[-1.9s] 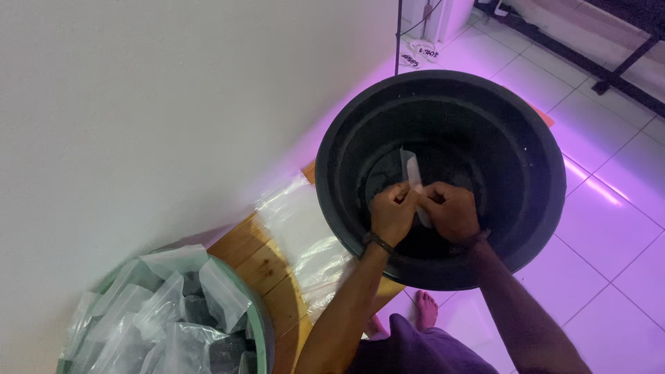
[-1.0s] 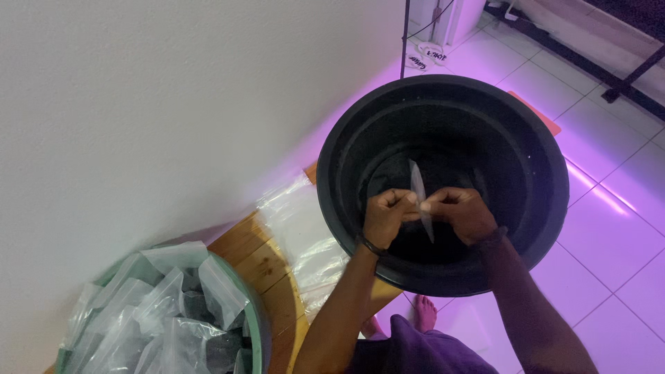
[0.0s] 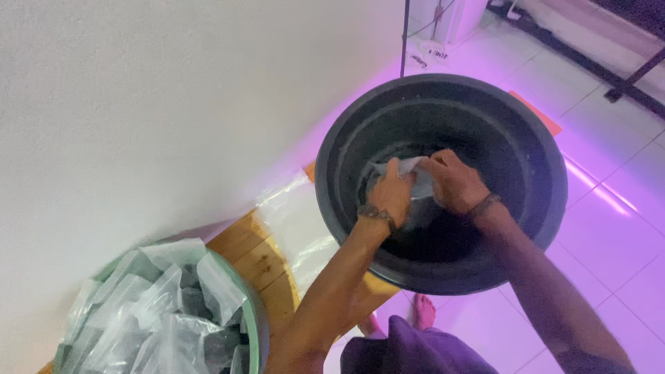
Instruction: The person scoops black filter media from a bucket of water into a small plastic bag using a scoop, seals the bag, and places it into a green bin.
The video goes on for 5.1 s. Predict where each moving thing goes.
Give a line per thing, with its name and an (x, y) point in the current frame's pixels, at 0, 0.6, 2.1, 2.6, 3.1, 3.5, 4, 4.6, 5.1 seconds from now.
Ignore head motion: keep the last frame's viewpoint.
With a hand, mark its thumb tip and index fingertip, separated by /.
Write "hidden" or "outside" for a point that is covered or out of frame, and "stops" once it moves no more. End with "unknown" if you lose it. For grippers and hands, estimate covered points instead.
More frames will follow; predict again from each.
small clear zip bag: (412, 179) (397, 183) (390, 198) (389, 198) (394, 194) (393, 198) (392, 200) (394, 188) (402, 185)
small clear plastic scoop cup: hidden (443, 194) (448, 249) (437, 224) (453, 250) (449, 207) (434, 234) (430, 185) (407, 158)
left hand: (415, 179)/(402, 176) (387, 201)/(378, 180) (380, 212)/(374, 190) (378, 211)/(373, 190) (382, 207)/(373, 189) (382, 210)/(374, 193) (380, 208)/(372, 197) (380, 197)/(372, 183) (397, 186)/(386, 181)
right hand: (430, 183)/(423, 160) (449, 189)/(453, 192) (435, 240)/(442, 243) (442, 227)/(434, 213) (458, 255)/(440, 243) (457, 230)/(448, 213) (433, 233)/(426, 226) (433, 195)/(424, 181) (398, 168)/(401, 148)

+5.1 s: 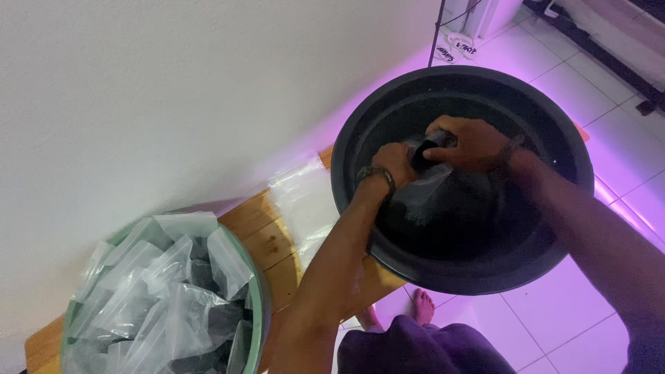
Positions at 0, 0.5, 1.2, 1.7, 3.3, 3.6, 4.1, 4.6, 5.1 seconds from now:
small clear zip bag: (423, 177) (423, 170) (393, 149) (399, 155) (401, 160) (405, 162) stops
small clear plastic scoop cup: (432, 150) (420, 148) (405, 190) (414, 216) (409, 224) (427, 237) (437, 145) (430, 129) (442, 211)
left hand: (417, 178)/(407, 172) (415, 173)/(405, 167) (384, 158)/(373, 137) (389, 165)/(379, 143) (392, 172)/(381, 149) (397, 174)/(386, 151) (404, 174)/(396, 157) (407, 172)/(394, 147) (402, 173)/(390, 152)
right hand: (422, 158)/(427, 138) (418, 154)/(415, 132) (402, 201)/(403, 183) (418, 228)/(407, 218) (409, 216)/(407, 238) (427, 239)/(417, 230) (432, 163)/(429, 139) (429, 148)/(422, 114) (439, 213)/(431, 199)

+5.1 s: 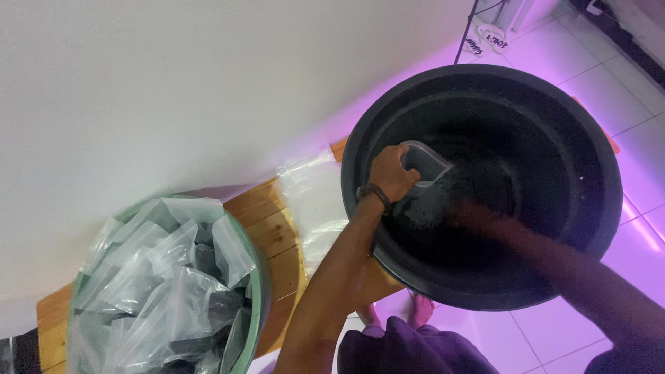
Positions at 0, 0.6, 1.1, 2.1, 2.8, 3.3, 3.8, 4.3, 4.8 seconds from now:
small clear plastic scoop cup: (454, 215) (462, 198) (441, 152) (432, 234) (465, 168) (427, 154) (457, 176) (410, 203) (443, 237)
right hand: (451, 216)/(444, 201) (469, 213)/(456, 193) (440, 163)/(432, 127) (458, 233)/(453, 223) (471, 182)/(453, 164) (435, 167)/(428, 131) (457, 187)/(455, 165) (403, 196)/(406, 208) (448, 253)/(435, 238)

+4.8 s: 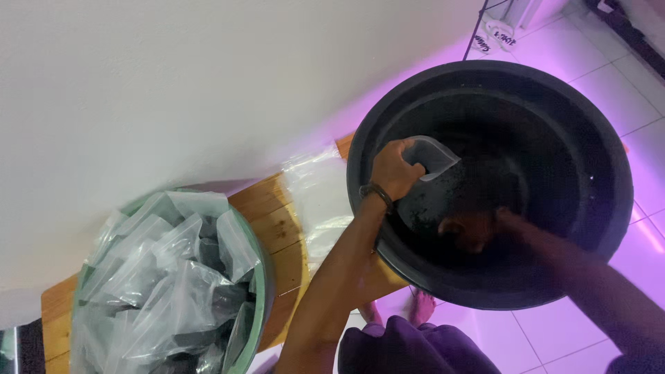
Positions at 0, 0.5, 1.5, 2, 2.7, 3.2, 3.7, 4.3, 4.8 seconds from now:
small clear zip bag: (432, 159) (430, 166) (431, 166) (432, 167) (434, 169) (427, 164) (427, 167) stops
small clear plastic scoop cup: (448, 235) (466, 141) (488, 196) (467, 227) (435, 146) (476, 161) (455, 239) (461, 149) (423, 149)
right hand: (453, 251)/(440, 236) (465, 160)/(461, 136) (480, 200)/(474, 186) (470, 240)/(457, 220) (445, 161)/(440, 124) (479, 167)/(483, 150) (474, 251)/(459, 233) (461, 168)/(456, 143) (439, 157)/(427, 123)

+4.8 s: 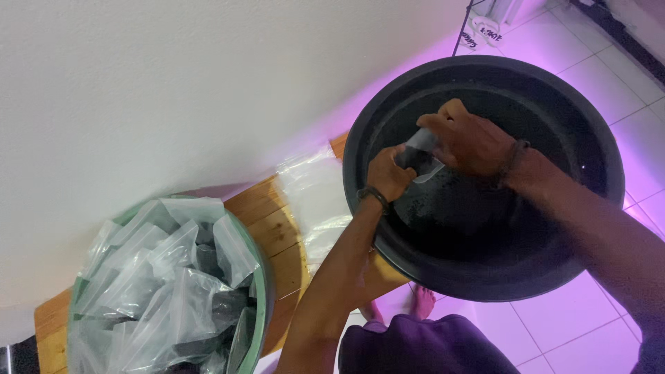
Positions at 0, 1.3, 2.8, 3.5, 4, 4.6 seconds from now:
small clear plastic scoop cup: (419, 146) (455, 153) (443, 238) (426, 146) (443, 136) (504, 222)
left hand: (412, 172)/(402, 151) (413, 178)/(403, 156) (412, 176)/(402, 154) (408, 175)/(400, 158) (406, 176)/(397, 155) (401, 176)/(398, 168)
right hand: (435, 154)/(422, 121) (460, 173)/(451, 150) (452, 260)/(435, 233) (428, 161)/(428, 128) (442, 160)/(442, 123) (430, 185)/(427, 176)

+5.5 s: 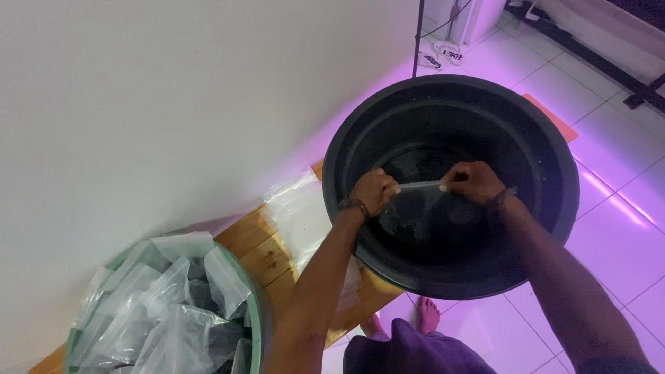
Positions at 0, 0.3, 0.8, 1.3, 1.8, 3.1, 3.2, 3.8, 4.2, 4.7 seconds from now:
small clear zip bag: (418, 197) (415, 198) (411, 197) (412, 194) (417, 193) (185, 337) outside outside outside outside
left hand: (399, 191)/(394, 186) (413, 194)/(407, 193) (402, 190)/(396, 194) (406, 188)/(398, 192) (400, 191)/(386, 176) (166, 304)/(188, 299) (122, 347)/(145, 337) outside outside outside
right hand: (442, 191)/(443, 185) (418, 193)/(419, 190) (420, 184)/(419, 183) (422, 182)/(423, 180) (433, 204)/(430, 183) (239, 223)/(242, 232) (193, 261)/(200, 268) outside (190, 366)/(201, 365) (197, 338)/(202, 328)

